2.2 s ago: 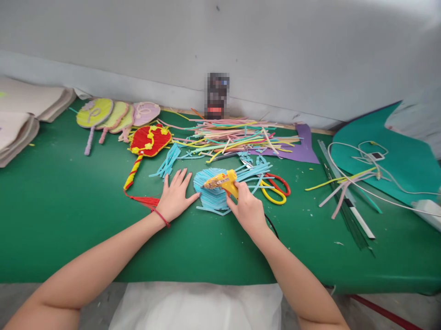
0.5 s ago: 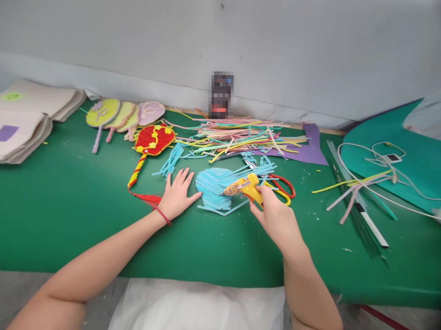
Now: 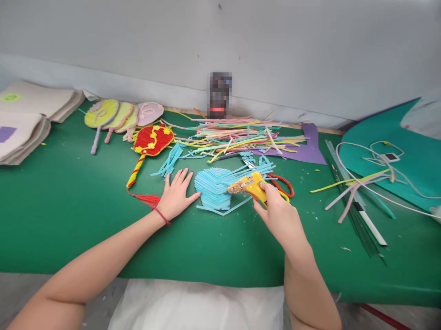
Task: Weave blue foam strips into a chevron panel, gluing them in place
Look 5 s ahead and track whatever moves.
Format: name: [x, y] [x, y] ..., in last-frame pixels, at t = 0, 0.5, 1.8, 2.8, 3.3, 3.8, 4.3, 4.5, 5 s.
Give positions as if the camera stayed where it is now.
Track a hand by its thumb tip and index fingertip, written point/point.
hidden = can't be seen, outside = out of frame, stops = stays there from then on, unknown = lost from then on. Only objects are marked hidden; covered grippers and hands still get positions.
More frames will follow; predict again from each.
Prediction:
yellow hot glue gun: [252, 185] [258, 184] [298, 175] stops
bent blue strip: [229, 212] [229, 212] [229, 212] [233, 215] [235, 213] [235, 226] [233, 224] [229, 221] [227, 218]
left hand: [200, 193]/[194, 173] [199, 193]/[194, 173] [198, 193]/[199, 184] [193, 189]/[198, 180] [208, 227]/[208, 217] [217, 250]/[231, 242] [218, 246]/[225, 245] [218, 240]/[222, 232] [212, 232]/[221, 234]
right hand: [258, 200]/[258, 190] [263, 200]/[266, 191] [294, 179]/[307, 180] [241, 189]/[237, 186] [244, 206]/[244, 204] [240, 207]/[242, 206] [245, 216]/[246, 214] [243, 215]/[246, 218] [240, 214]/[241, 214]

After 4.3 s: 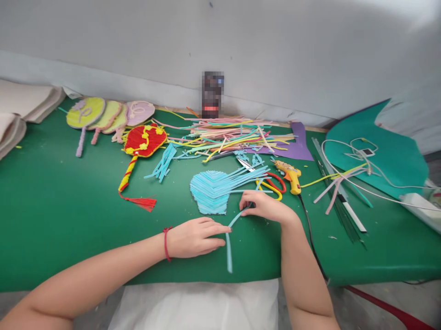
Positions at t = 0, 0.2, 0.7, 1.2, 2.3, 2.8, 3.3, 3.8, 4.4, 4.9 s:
bent blue strip: [232, 223] [228, 220] [226, 218] [219, 196] [220, 197] hidden hidden hidden hidden hidden
left hand: [217, 245]/[223, 244] [216, 239]/[220, 231] [211, 232]/[220, 233] [197, 191]/[195, 189] [192, 190]/[192, 190] [208, 217]/[209, 194] [210, 223]/[210, 197] [210, 223]/[210, 197] [206, 217]/[209, 195] [208, 220]/[209, 197]
right hand: [242, 214]/[242, 211] [240, 213]/[243, 215] [237, 212]/[238, 212] [237, 193]/[233, 195] [231, 195]/[229, 196] stops

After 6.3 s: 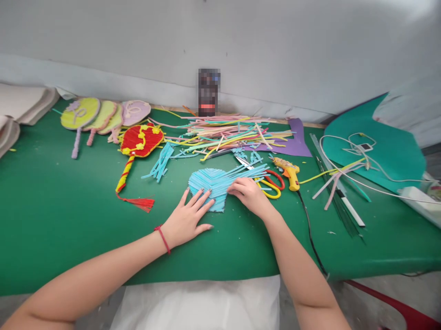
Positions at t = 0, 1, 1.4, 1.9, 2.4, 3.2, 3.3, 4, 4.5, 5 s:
right hand: [229, 191]/[228, 193] [235, 188]/[235, 191] [234, 189]/[233, 191] [234, 189]/[234, 191] [251, 173]/[251, 181] [248, 185]/[255, 188] [241, 187]/[247, 188] [224, 193]/[225, 193] [238, 183]/[238, 184] [229, 190]/[228, 192]

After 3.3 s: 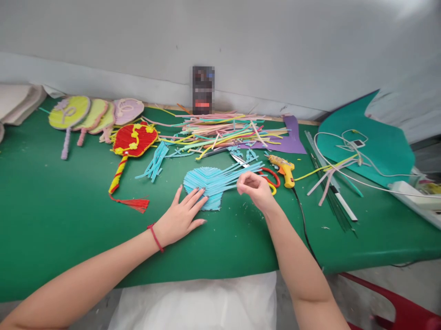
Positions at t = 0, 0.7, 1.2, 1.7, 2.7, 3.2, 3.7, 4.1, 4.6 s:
right hand: [236, 186]/[242, 186] [220, 191]/[221, 192] [233, 181]/[233, 182] [224, 188]/[224, 190] [253, 170]/[255, 182] [248, 185]/[256, 186] [245, 183]/[250, 184] [221, 194]/[222, 193] [221, 194]/[220, 192]

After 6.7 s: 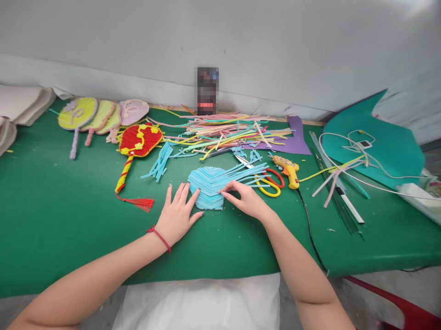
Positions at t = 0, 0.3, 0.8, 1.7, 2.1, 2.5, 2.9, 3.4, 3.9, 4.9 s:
blue chevron panel: [209, 187] [209, 187] [209, 187] [209, 187] [210, 186] [212, 183] [206, 174] [210, 178] [213, 174] [213, 179]
left hand: [201, 211]/[200, 190] [201, 211]/[200, 190] [198, 201]/[194, 182] [200, 203]/[200, 187] [195, 191]/[190, 175] [204, 180]/[198, 167] [199, 170]/[197, 165] [206, 177]/[208, 171] [211, 180]/[211, 174] [213, 181]/[210, 174]
right hand: [224, 195]/[223, 194] [224, 195]/[223, 194] [226, 191]/[225, 192] [244, 175]/[240, 189] [229, 182]/[230, 196] [229, 180]/[228, 192] [229, 172]/[225, 184] [233, 167]/[229, 167] [237, 164]/[233, 162] [226, 170]/[231, 161]

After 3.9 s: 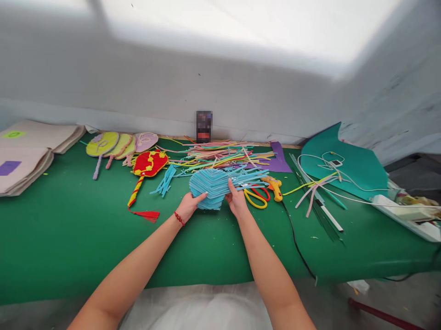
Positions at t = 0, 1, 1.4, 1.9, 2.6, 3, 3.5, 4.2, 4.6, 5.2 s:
left hand: [208, 192]/[209, 189] [210, 194]/[207, 189] [208, 194]/[205, 189] [208, 194]/[205, 189] [206, 191]/[202, 188] [210, 195]/[205, 188] [197, 184]/[192, 181] [206, 193]/[205, 193] [205, 193]/[205, 193] [203, 192]/[204, 192]
right hand: [228, 180]/[226, 179] [220, 185]/[224, 178] [216, 189]/[220, 180] [215, 190]/[218, 181] [214, 191]/[215, 182] [216, 189]/[219, 180] [218, 187]/[222, 178] [215, 189]/[215, 187] stops

